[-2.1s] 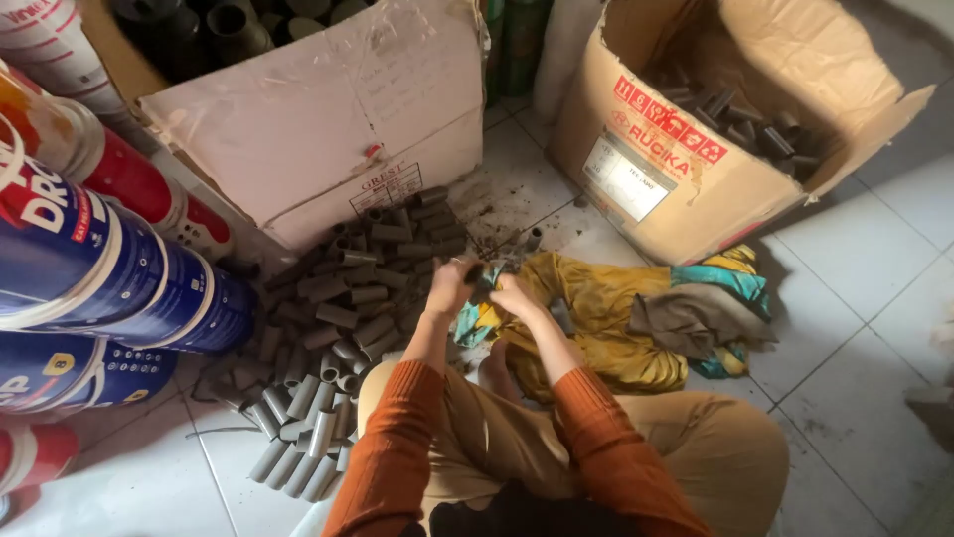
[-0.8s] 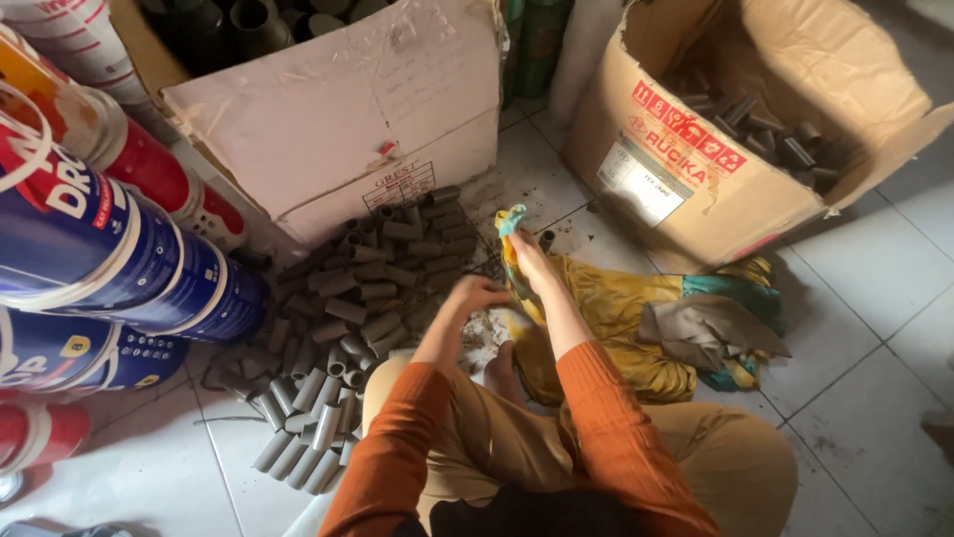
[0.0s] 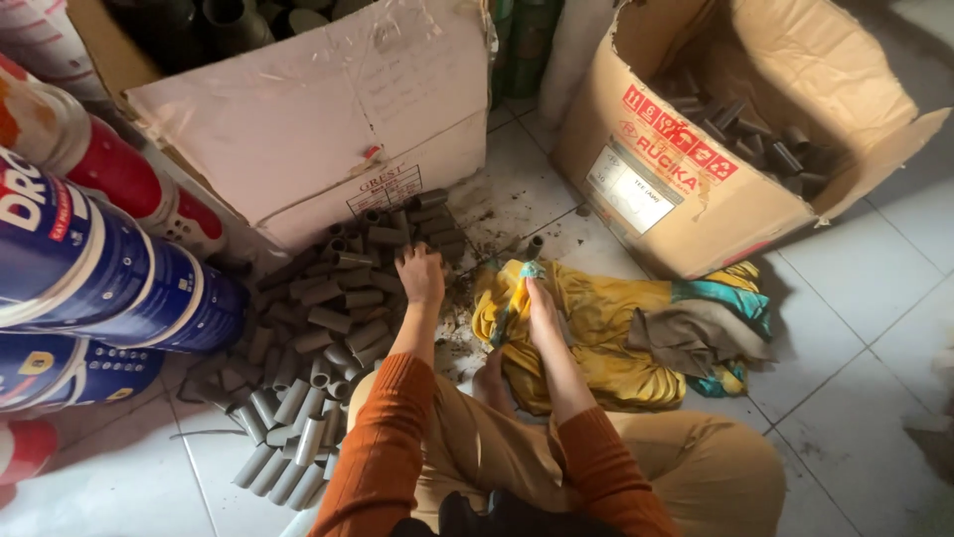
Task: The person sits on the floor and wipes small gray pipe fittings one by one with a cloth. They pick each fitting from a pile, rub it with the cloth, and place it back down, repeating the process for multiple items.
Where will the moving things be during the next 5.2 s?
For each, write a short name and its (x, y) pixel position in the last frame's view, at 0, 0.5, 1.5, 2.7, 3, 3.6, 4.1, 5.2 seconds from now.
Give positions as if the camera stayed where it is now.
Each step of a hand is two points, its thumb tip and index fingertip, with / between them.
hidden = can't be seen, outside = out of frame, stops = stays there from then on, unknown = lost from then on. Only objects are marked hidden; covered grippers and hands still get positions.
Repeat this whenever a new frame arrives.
gray pipe fitting: (537, 317) (562, 326) stops
gray pipe fitting: hidden (446, 272) (460, 280) (440, 267) (449, 261) (518, 295) (581, 326) (581, 326)
gray pipe fitting: hidden hidden hidden hidden hidden hidden (411, 252) (459, 259)
left hand: (442, 270)/(437, 268) (464, 276)/(457, 269) (467, 264)/(467, 270) (448, 264)/(430, 267) (464, 273)/(450, 251) (453, 308)/(445, 296) (422, 270)/(420, 263) (478, 278)/(474, 250)
right hand: (527, 274)/(519, 280) (475, 280)/(477, 280) (473, 255)/(483, 255) (470, 303)/(476, 304) (483, 273)/(487, 256) (514, 251)/(517, 251) (515, 268)/(523, 266) (475, 274)/(481, 280)

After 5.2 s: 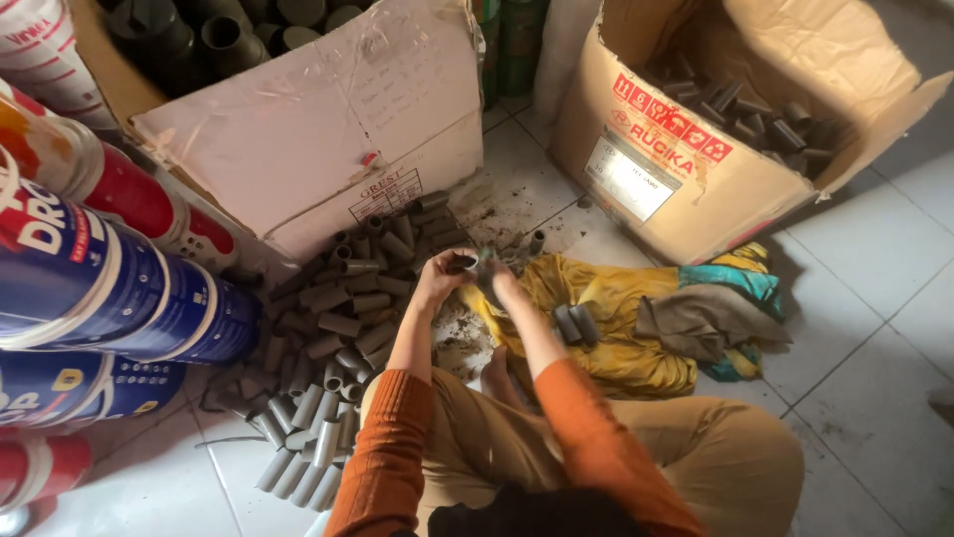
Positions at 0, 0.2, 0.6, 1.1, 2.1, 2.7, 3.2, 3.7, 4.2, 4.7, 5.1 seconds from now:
yellow and teal cloth: (619, 321) (618, 328) (620, 326) (623, 323) (618, 322) (675, 343) stops
gray-beige rag: (708, 321) (708, 321) (708, 321) (708, 321) (708, 321) (708, 321) (719, 314) (719, 319) (713, 324) (702, 348) (703, 332)
gray pipe fitting: (464, 263) (456, 254) (481, 251) (459, 263) (454, 265) (409, 257) (521, 269) (531, 303) (533, 309) (683, 302) (626, 272)
left hand: (483, 280)/(477, 253) (453, 262)/(435, 259) (484, 265)/(471, 257) (460, 252)/(443, 261) (462, 284)/(463, 255) (425, 248)/(397, 247) (532, 266)/(514, 256) (540, 299)/(522, 289) (546, 308)/(532, 289) (709, 331)/(699, 299) (636, 264)/(612, 244)
right hand: (481, 277)/(488, 282) (490, 254)/(497, 265) (490, 250)/(489, 257) (479, 292)/(480, 286) (475, 292)/(476, 285) (517, 283)/(516, 266) (688, 319)/(680, 313) (693, 322)/(682, 322) (695, 301)/(694, 296) (715, 291)/(703, 285) (651, 309)/(652, 295)

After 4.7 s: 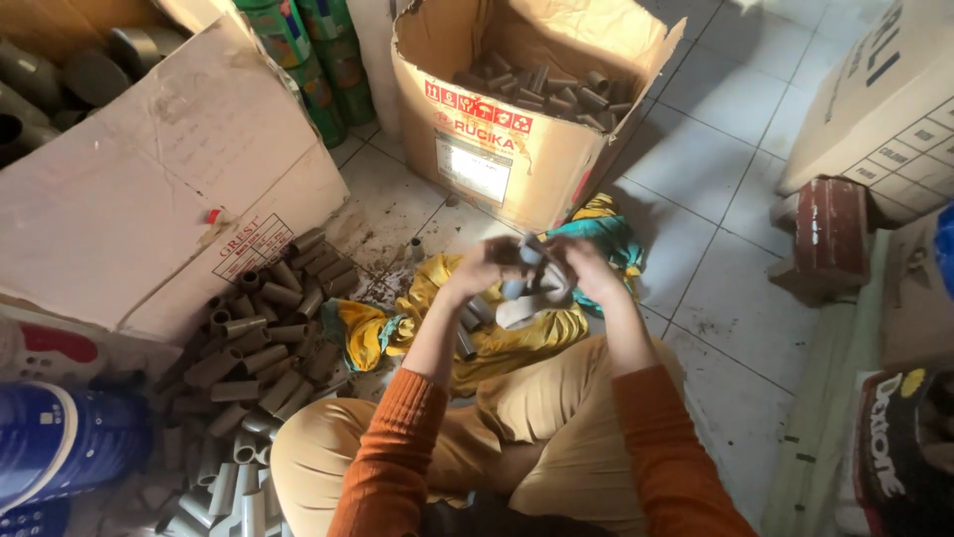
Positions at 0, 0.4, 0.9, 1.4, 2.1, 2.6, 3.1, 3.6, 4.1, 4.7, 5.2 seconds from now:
gray-beige rag: (537, 294) (545, 281) (484, 316) (487, 308) (509, 289) (491, 303) (493, 296) (498, 282) (467, 310) (472, 323) (466, 330)
gray pipe fitting: (522, 261) (479, 251) (467, 274) (457, 295) (454, 291) (461, 294) (468, 296) (449, 291) (431, 295) (443, 292) (456, 284)
left hand: (546, 278)/(537, 254) (481, 241)/(461, 230) (455, 301)/(459, 311) (456, 306)/(452, 304) (445, 299)/(448, 296) (459, 306)/(459, 298) (461, 307)/(462, 289) (438, 299)/(438, 281) (422, 291)/(424, 283) (447, 301)/(439, 266) (434, 289)/(422, 291)
right hand: (554, 245)/(543, 242) (517, 278)/(515, 265) (465, 301)/(461, 289) (503, 282)/(499, 275) (508, 263)/(499, 264) (461, 299)/(456, 268) (498, 268)/(499, 267) (481, 289)/(483, 275) (471, 330)/(466, 308) (489, 328)/(480, 324) (467, 304)/(470, 304)

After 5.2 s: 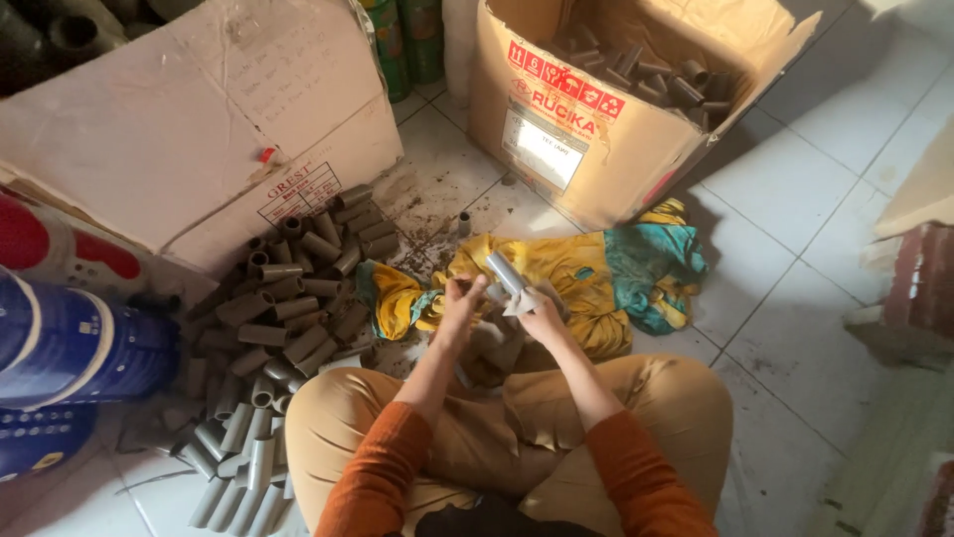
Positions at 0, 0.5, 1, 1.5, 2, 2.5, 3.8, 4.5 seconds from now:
gray-beige rag: (510, 325) (507, 328) (518, 309) (510, 310) (514, 319) (525, 304) (530, 295) (540, 292)
gray pipe fitting: (504, 273) (483, 284) (487, 289) (473, 274) (505, 281) (479, 280) (496, 291) (512, 281)
left hand: (484, 276)/(470, 276) (498, 281)/(487, 280) (504, 291)/(488, 274) (479, 272)/(466, 254) (491, 283)/(488, 260) (449, 270)/(456, 285) (502, 294)/(492, 294) (502, 284)/(499, 293)
right hand: (512, 296)/(514, 296) (496, 312)/(501, 296) (511, 301)/(517, 302) (483, 335)/(490, 319) (508, 298)/(520, 296) (520, 306)/(523, 274) (532, 273)/(533, 272) (544, 317)/(545, 308)

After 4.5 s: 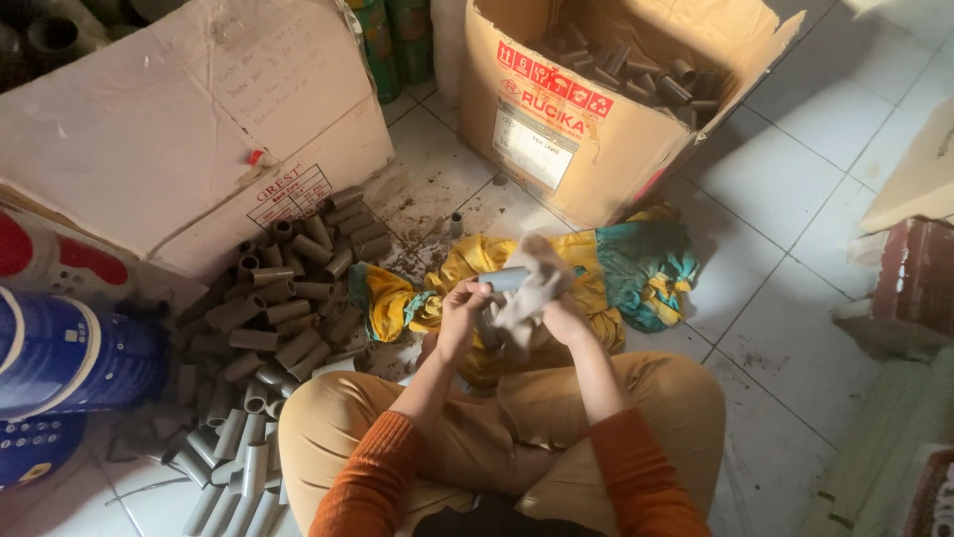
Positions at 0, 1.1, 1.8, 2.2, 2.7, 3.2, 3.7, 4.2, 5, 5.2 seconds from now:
gray-beige rag: (532, 291) (545, 295) (638, 125) (674, 174) (515, 293) (549, 298) (519, 311) (510, 317) (514, 319) (520, 326)
gray pipe fitting: hidden hidden (491, 325) (491, 326) (478, 295) (532, 318) (514, 304) (497, 305) (511, 300) (509, 296)
left hand: (494, 285)/(491, 293) (502, 295)/(496, 302) (481, 292)/(469, 287) (498, 355)/(484, 298) (509, 322)/(484, 274) (535, 357)/(525, 294) (526, 333)/(505, 283) (515, 330)/(494, 282) (518, 327)/(499, 273) (517, 327)/(498, 270)
right hand: (537, 316)/(538, 307) (559, 267)/(556, 267) (688, 78)/(690, 81) (748, 147)/(740, 128) (507, 298)/(553, 288) (530, 267)/(527, 270) (507, 258)/(500, 276) (488, 285)/(500, 304) (496, 284)/(508, 285) (516, 271)/(523, 274)

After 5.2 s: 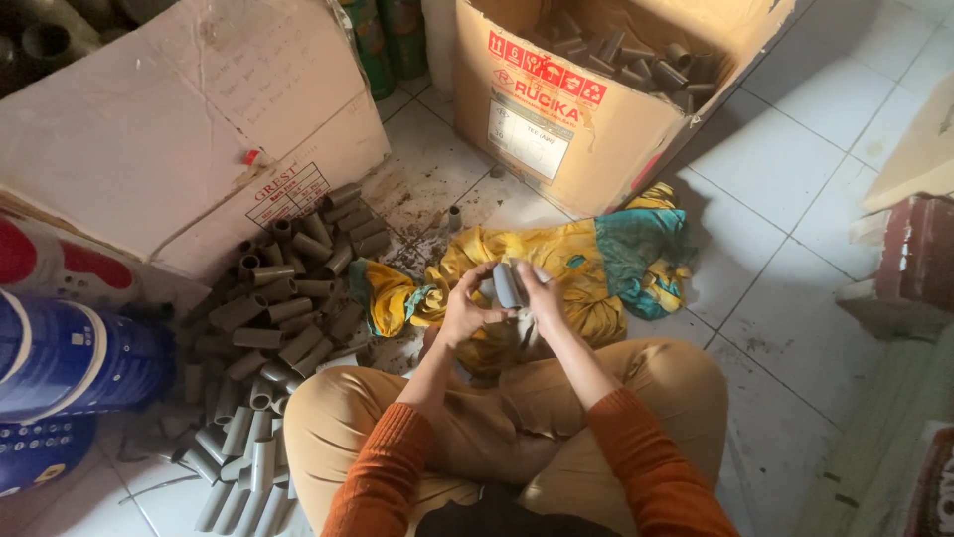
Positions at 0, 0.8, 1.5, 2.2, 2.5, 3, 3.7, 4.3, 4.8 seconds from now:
gray-beige rag: (519, 316) (506, 314) (501, 323) (503, 303) (482, 327) (493, 326) (533, 313) (562, 308) (562, 308)
gray pipe fitting: (507, 286) (466, 274) (479, 275) (473, 279) (458, 282) (472, 275) (502, 294) (562, 198) hidden
left hand: (516, 317)/(495, 262) (465, 269)/(467, 270) (487, 282)/(486, 263) (483, 279)/(468, 257) (474, 273)/(458, 256) (477, 273)/(465, 253) (507, 306)/(495, 280) (453, 264)/(463, 258) (488, 289)/(479, 279)
right hand: (512, 261)/(520, 264) (490, 308)/(493, 296) (482, 319)/(478, 313) (499, 290)/(499, 289) (483, 336)/(479, 310) (481, 306)/(494, 310) (530, 263)/(526, 274) (574, 209)/(581, 188) (537, 241)/(537, 234)

